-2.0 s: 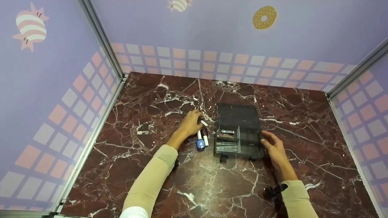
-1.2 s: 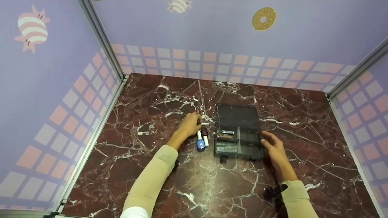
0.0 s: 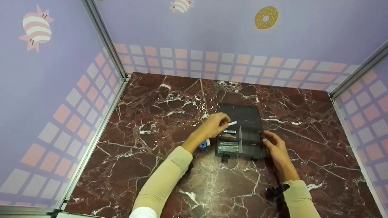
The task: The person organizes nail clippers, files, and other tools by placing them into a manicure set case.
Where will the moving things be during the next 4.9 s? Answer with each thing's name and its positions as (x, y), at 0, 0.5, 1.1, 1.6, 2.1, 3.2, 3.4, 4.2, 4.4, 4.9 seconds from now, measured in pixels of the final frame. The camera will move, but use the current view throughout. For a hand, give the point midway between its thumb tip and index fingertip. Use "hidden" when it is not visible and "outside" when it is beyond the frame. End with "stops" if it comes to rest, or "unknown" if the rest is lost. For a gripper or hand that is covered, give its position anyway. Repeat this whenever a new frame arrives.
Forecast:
white-handled nail file: (230, 124) (244, 127) (256, 131) (257, 135) (254, 136) stops
left hand: (226, 122) (241, 125) (253, 129) (254, 132) (252, 132) (221, 122) (216, 123) (209, 127) (208, 128) (207, 130)

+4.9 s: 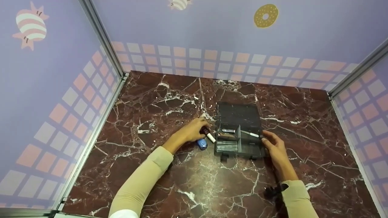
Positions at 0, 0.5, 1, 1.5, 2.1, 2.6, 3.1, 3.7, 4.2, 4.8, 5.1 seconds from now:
dark red nail polish bottle with white cap: (209, 135) (205, 133) (210, 128) (228, 131) (245, 139) (254, 146) (254, 146) (253, 150) stops
left hand: (205, 129) (202, 129) (206, 126) (222, 130) (239, 138) (248, 144) (248, 144) (248, 142) (231, 135) (209, 134) (204, 138)

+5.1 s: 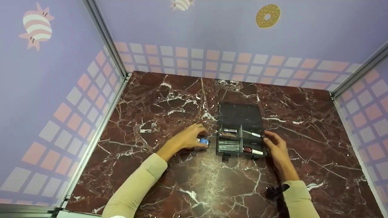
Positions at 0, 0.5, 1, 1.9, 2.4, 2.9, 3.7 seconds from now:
blue nail polish bottle with white cap: (202, 142) (201, 142) (204, 137) (244, 140) (257, 144) (257, 146) (254, 145)
left hand: (206, 138) (203, 141) (207, 137) (247, 139) (259, 143) (259, 145) (254, 139)

